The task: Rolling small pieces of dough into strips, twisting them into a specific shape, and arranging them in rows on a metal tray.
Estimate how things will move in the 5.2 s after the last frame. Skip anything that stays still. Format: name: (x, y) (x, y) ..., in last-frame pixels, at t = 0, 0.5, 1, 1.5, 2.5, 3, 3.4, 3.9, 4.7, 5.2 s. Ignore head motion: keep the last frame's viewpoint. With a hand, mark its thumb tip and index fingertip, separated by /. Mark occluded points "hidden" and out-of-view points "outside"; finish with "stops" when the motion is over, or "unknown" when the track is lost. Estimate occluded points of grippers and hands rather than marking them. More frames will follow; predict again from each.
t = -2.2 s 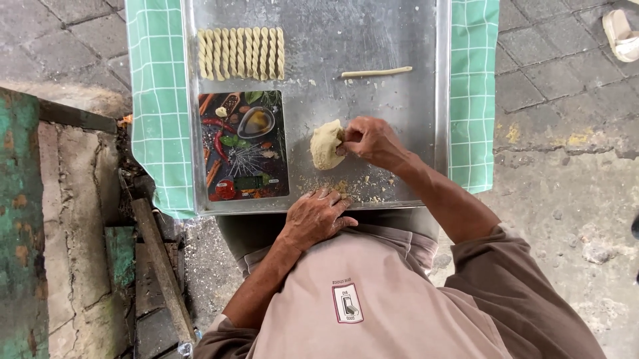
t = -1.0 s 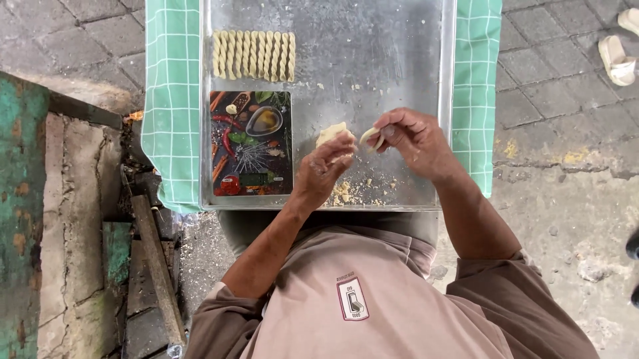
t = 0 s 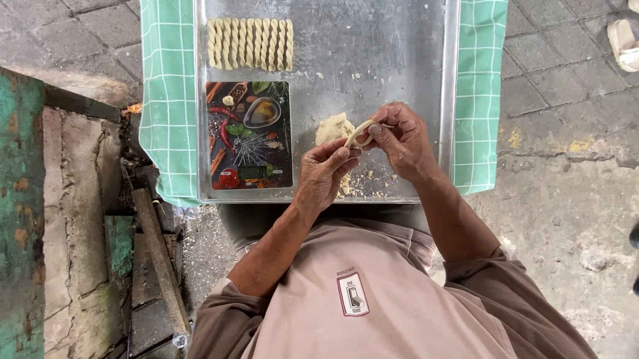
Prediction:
thin dough strip: (358, 132) (357, 136) (344, 139) (347, 148) (343, 152) (338, 151) (340, 155) (339, 152) (337, 150) (331, 99)
left hand: (348, 151)/(348, 140) (345, 152)/(346, 140) (327, 144)/(330, 142) (332, 150)/(333, 148) (329, 149)/(330, 145) (322, 148)/(321, 146) (327, 148)/(327, 148) (321, 145)/(321, 146) (319, 141)/(318, 144) (311, 112)/(309, 105)
right hand: (372, 125)/(373, 121) (373, 128)/(371, 125) (357, 146)/(356, 138) (358, 142)/(357, 137) (353, 157)/(354, 154) (353, 165)/(356, 152) (351, 161)/(352, 158) (353, 161)/(354, 152) (352, 156)/(351, 146) (344, 86)/(344, 82)

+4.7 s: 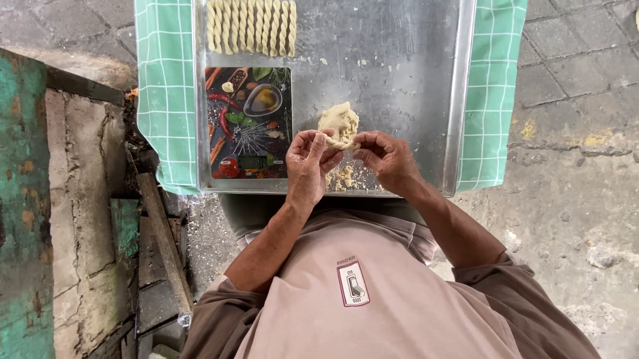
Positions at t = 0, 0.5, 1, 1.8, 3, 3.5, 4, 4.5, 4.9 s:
thin dough strip: (339, 144) (335, 91) (309, 28) (299, 25) (296, 22) (299, 26) stops
left hand: (321, 134)/(321, 136) (314, 102)/(312, 95) (303, 55)/(299, 51) (291, 55)/(295, 53) (295, 72)/(292, 62) (287, 74)/(284, 65) (276, 58)/(272, 51) (263, 80)/(261, 72) (333, 143)/(332, 132)
right hand: (355, 150)/(354, 140) (349, 76)/(349, 71) outside/(315, 5) outside (305, 44)/(300, 49) (310, 60)/(298, 57) (300, 69)/(298, 62) (326, 67)/(330, 69) (347, 116)/(344, 112)

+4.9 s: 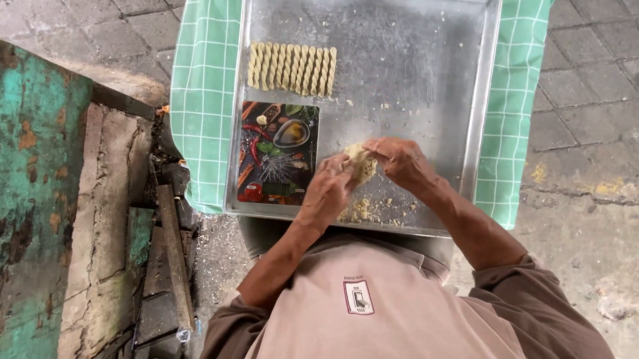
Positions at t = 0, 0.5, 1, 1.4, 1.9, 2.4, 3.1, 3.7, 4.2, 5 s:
small piece of dough: hidden hidden hidden (392, 176) (389, 192) (394, 198) (297, 153) stops
left hand: (356, 180)/(356, 169) (357, 180)/(359, 160) (363, 179)/(358, 159) (369, 184)/(361, 162) (383, 192)/(382, 188) (390, 200)/(393, 193) (281, 187)/(291, 162) outside (396, 311)/(391, 303) (364, 214)/(366, 201)
right hand: (372, 156)/(369, 151) (372, 152)/(369, 149) (377, 160)/(377, 159) (400, 171)/(394, 156) (390, 183)/(383, 184) (388, 190)/(389, 187) (404, 182)/(398, 177) (383, 201)/(379, 193) (384, 197)/(380, 194) (372, 179)/(373, 172)

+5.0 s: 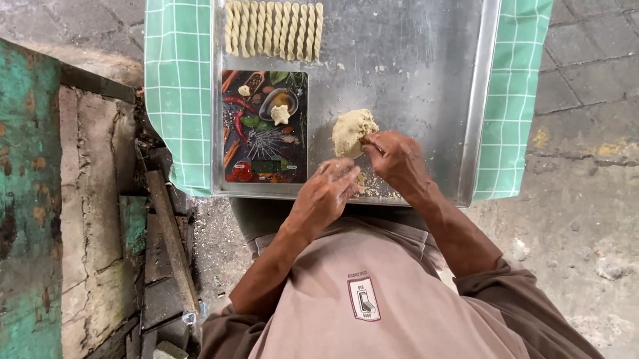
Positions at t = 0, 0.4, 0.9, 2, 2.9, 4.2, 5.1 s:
small piece of dough: (281, 115) (281, 115) (281, 115) (281, 115) (281, 115) (364, 167) (387, 167)
left hand: (357, 187)/(359, 172) (357, 175)/(355, 154) (359, 172)/(362, 163) (241, 118)/(247, 101) (185, 145)/(168, 129) (355, 172)/(348, 161) (369, 164)/(366, 169)
right hand: (365, 149)/(366, 141) (373, 148)/(369, 142) (358, 166)/(363, 157) (365, 159)/(368, 156) (377, 158)/(379, 157) (355, 171)/(355, 164) (371, 173)/(372, 160)

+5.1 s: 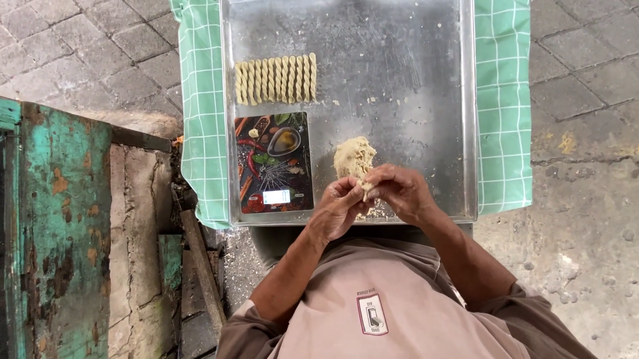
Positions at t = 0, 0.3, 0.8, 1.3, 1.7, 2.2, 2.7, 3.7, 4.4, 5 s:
small piece of dough: (365, 185) (367, 180) (362, 181) (368, 176) (366, 182) (372, 174) (369, 186) (376, 189) (369, 180) (374, 174)
left hand: (365, 186)/(364, 191) (367, 183)/(366, 174) (360, 178)/(368, 179) (376, 185)/(363, 165) (365, 184)/(367, 189) (369, 183)/(365, 176) (363, 175)/(365, 188) (369, 180)/(373, 190) (362, 175)/(367, 183) (374, 182)/(373, 180)
right hand: (367, 193)/(367, 182) (372, 179)/(375, 174) (371, 180)/(372, 156) (373, 170)/(373, 170) (369, 188)/(372, 181) (378, 172)/(374, 168) (369, 190)/(376, 169) (372, 205)/(369, 179) (368, 182)/(370, 176) (381, 173)/(379, 170)

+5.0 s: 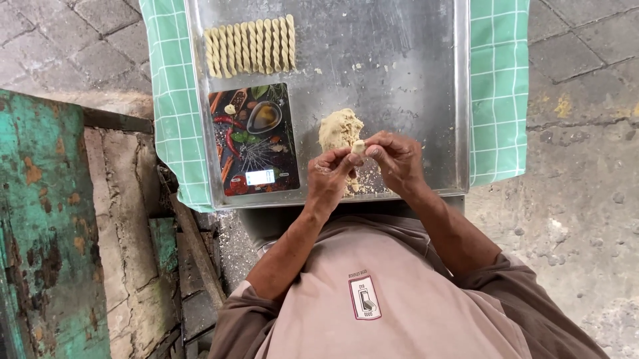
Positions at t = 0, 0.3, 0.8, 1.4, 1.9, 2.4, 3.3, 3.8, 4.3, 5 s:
left hand: (358, 157)/(358, 155) (361, 155)/(359, 149) (361, 161)/(362, 148) (348, 150)/(357, 156) (356, 156)/(352, 140) (358, 159)/(359, 158) (352, 149)/(348, 136) (359, 157)/(356, 142) (350, 147)/(352, 155) (360, 147)/(353, 139)
right hand: (367, 146)/(365, 144) (364, 152)/(362, 146) (365, 148)/(369, 141) (352, 166)/(352, 144) (349, 162)/(349, 159) (357, 170)/(359, 157) (355, 144)/(356, 137) (364, 143)/(364, 134) (363, 157)/(363, 148) (358, 148)/(357, 141)

